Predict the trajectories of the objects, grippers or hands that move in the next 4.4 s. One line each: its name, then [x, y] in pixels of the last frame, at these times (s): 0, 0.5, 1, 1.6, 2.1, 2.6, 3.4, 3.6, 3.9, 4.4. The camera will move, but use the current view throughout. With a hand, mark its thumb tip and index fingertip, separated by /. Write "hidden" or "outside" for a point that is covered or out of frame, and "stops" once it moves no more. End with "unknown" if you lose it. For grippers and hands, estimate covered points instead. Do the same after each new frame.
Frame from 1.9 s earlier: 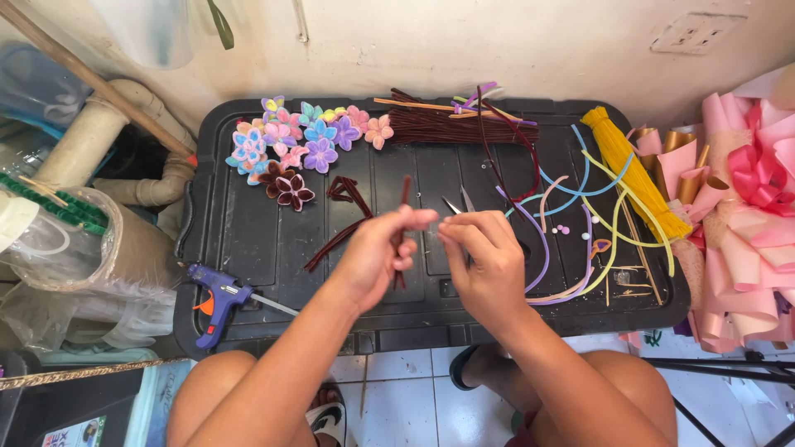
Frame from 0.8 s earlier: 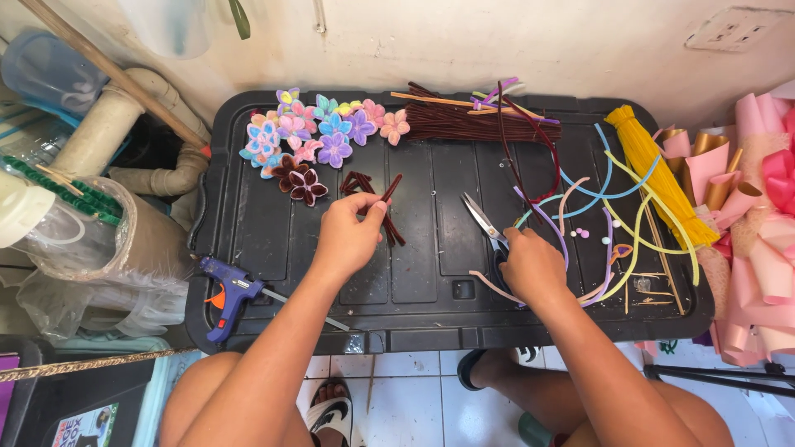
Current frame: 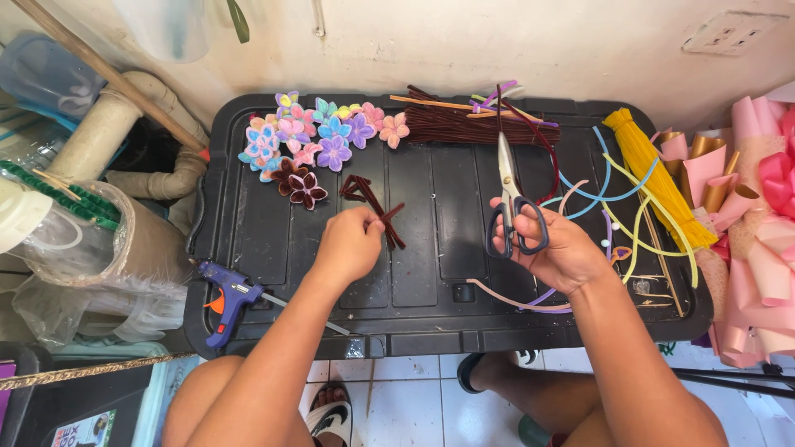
black-handled scissors: [511, 199] [544, 188] [490, 218] [443, 243] [450, 234] [483, 212] [477, 232] stops
doubled dark brown pipe cleaner pieces: [386, 216] [397, 232] [395, 195] [416, 202] [431, 216] [389, 219] [379, 231] [387, 223] [398, 213] [398, 218]
left hand: [377, 223]/[380, 228] [383, 238]/[391, 241] [393, 207]/[402, 206] [409, 213]/[416, 215] [420, 227]/[427, 232] [377, 235]/[378, 230] [346, 219]/[343, 220] [363, 245]/[371, 246] [355, 245]/[342, 219] [399, 217]/[411, 224]
right hand: [510, 217]/[502, 211] [538, 202]/[525, 183] [497, 226]/[468, 225] [449, 248]/[422, 260] [455, 238]/[432, 249] [465, 224]/[480, 224] [445, 244]/[443, 230] [405, 262]/[387, 246] [413, 252]/[414, 244] [412, 266]/[409, 259]

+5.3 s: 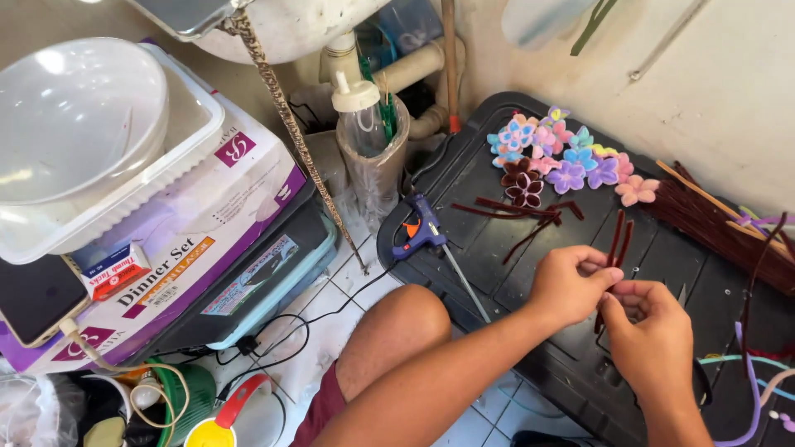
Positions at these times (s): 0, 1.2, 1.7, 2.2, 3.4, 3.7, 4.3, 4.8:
doubled dark brown pipe cleaner pieces: [615, 261] [618, 272] [653, 300] [642, 273] [665, 260] stops
short dark brown pipe cleaner: [487, 212] [487, 212] [487, 212] [487, 212] [487, 212] [487, 212] [487, 212] [554, 232]
short dark brown pipe cleaner: [509, 207] [509, 207] [509, 207] [509, 207] [509, 207] [509, 207] [509, 207] [555, 236]
left hand: [618, 274]/[611, 270] [598, 241]/[612, 240] [628, 280]/[634, 284] [616, 274]/[621, 279] [520, 226]/[513, 211] [535, 261]/[535, 249] [498, 233]/[494, 230] [537, 239]/[530, 234]
right hand: [609, 298]/[613, 294] [632, 323]/[627, 329] [610, 322]/[603, 321] [601, 310]/[585, 319] [653, 355]/[656, 341] [648, 358]/[647, 338] [643, 357]/[641, 334] [640, 355]/[640, 334]

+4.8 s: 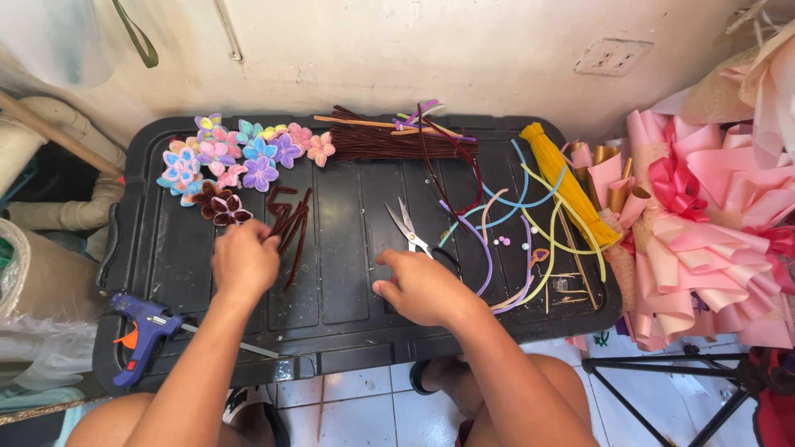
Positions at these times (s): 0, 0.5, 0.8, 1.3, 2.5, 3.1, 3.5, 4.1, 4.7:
short dark brown pipe cleaner: [263, 233] [323, 233] [290, 211] [253, 217] [305, 229] [320, 245] [334, 245] [316, 237] [317, 243]
short dark brown pipe cleaner: [283, 231] [337, 226] [362, 201] [359, 198] [334, 207] stops
left hand: [273, 240]/[266, 240] [342, 228]/[338, 225] [306, 205]/[301, 204] [262, 213]/[255, 205] [313, 212]/[313, 217] [309, 210]/[320, 212] [349, 239]/[357, 252] [335, 235]/[341, 258] [336, 239]/[342, 264]
right hand: [384, 281]/[380, 262] [348, 260]/[350, 259] [371, 235]/[372, 238] [376, 237]/[374, 242] [334, 262]/[325, 252] [351, 237]/[338, 228] [359, 226]/[352, 222] [347, 230]/[340, 221] [353, 236]/[348, 237]

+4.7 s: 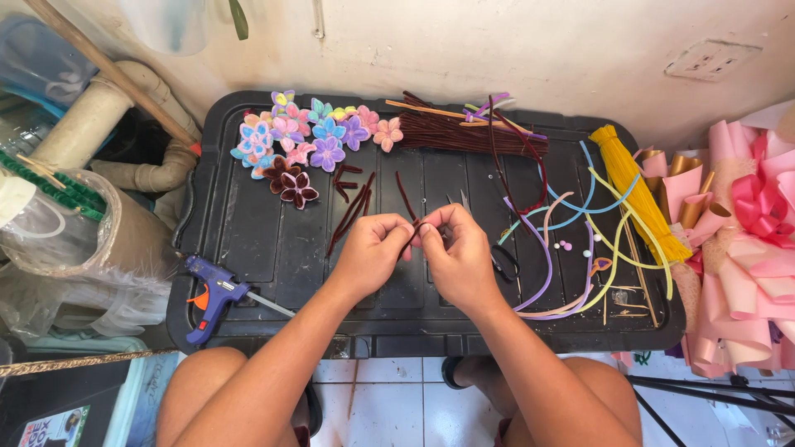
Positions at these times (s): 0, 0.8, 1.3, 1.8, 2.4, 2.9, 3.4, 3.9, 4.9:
short dark brown pipe cleaner: [414, 232] [410, 236] [415, 245] [418, 224] [401, 221] [403, 221] [406, 222] [419, 224] [414, 250]
left hand: [410, 228]/[415, 254] [403, 234]/[399, 257] [413, 249]/[420, 245] [416, 214]/[424, 214] [388, 203]/[398, 204] [387, 202]/[397, 204] [397, 200]/[406, 204] [416, 222]/[420, 223] [411, 258]/[419, 257]
right hand: [427, 227]/[422, 228] [416, 236]/[410, 233] [425, 246]/[425, 256] [433, 227]/[436, 222] [411, 240]/[417, 228] [411, 234]/[413, 228] [414, 236]/[414, 235] [428, 228]/[424, 227] [422, 249]/[422, 252]

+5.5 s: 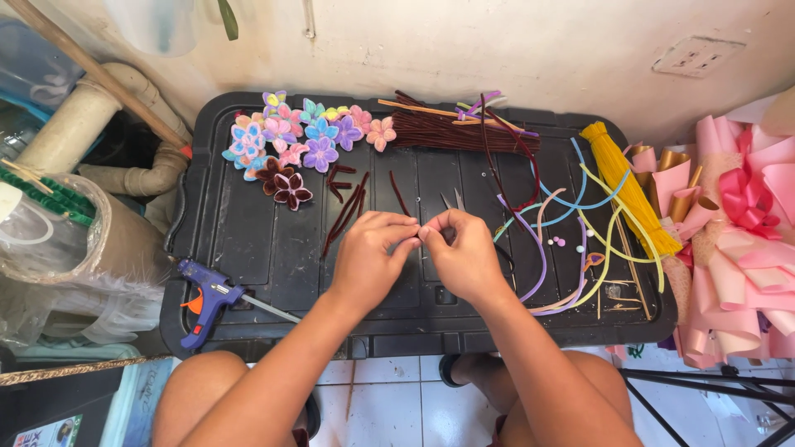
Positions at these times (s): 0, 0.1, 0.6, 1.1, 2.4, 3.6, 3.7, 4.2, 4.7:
short dark brown pipe cleaner: [419, 231] [419, 231] [402, 214] [390, 221] [417, 231] hidden hidden hidden hidden
short dark brown pipe cleaner: [399, 195] [399, 195] [399, 195] [399, 195] [399, 195] [403, 206] [392, 211] [391, 233] [413, 224]
left hand: [415, 239]/[420, 231] [416, 238]/[421, 232] [403, 217]/[411, 212] [391, 221]/[397, 219] [416, 235]/[412, 226] [385, 219]/[367, 206] [378, 211]/[369, 202] [351, 186]/[372, 198] [407, 212]/[417, 220]
right hand: [427, 232]/[425, 238] [427, 231]/[424, 237] [408, 232]/[404, 242] [393, 240]/[400, 252] [427, 227]/[422, 230] [417, 236]/[423, 235] [416, 233]/[420, 238] [421, 237]/[410, 230] [423, 221]/[422, 215]

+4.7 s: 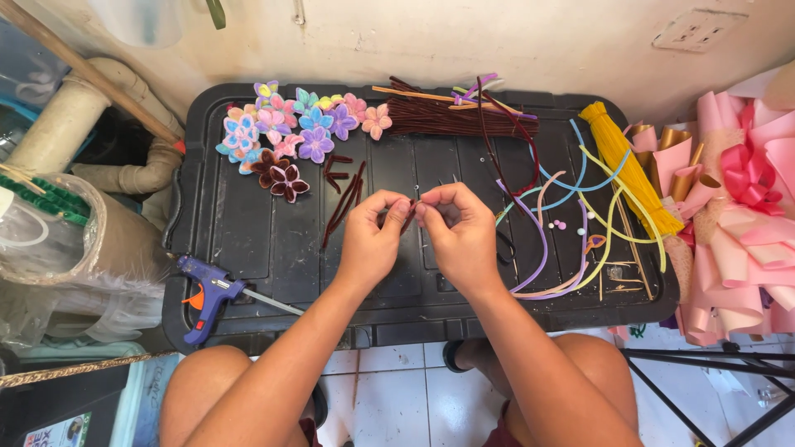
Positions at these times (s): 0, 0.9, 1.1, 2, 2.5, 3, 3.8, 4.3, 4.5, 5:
short dark brown pipe cleaner: [411, 211] [411, 209] [413, 209] [403, 205] [400, 213] [411, 234] [424, 228] [395, 207] stops
left hand: [405, 199]/[415, 207] [407, 202]/[410, 222] [407, 204]/[412, 228] [397, 204]/[410, 214] [393, 211]/[408, 226] [406, 235]/[413, 253] [422, 228]/[424, 232] [382, 190]/[392, 192] stops
right hand: [421, 208]/[420, 201] [416, 213]/[413, 199] [418, 213]/[414, 201] [411, 212]/[406, 200] [407, 222]/[398, 207] [416, 235]/[414, 232] [433, 225]/[428, 235] [400, 227]/[408, 215] [408, 221]/[412, 208] [411, 215]/[411, 213]

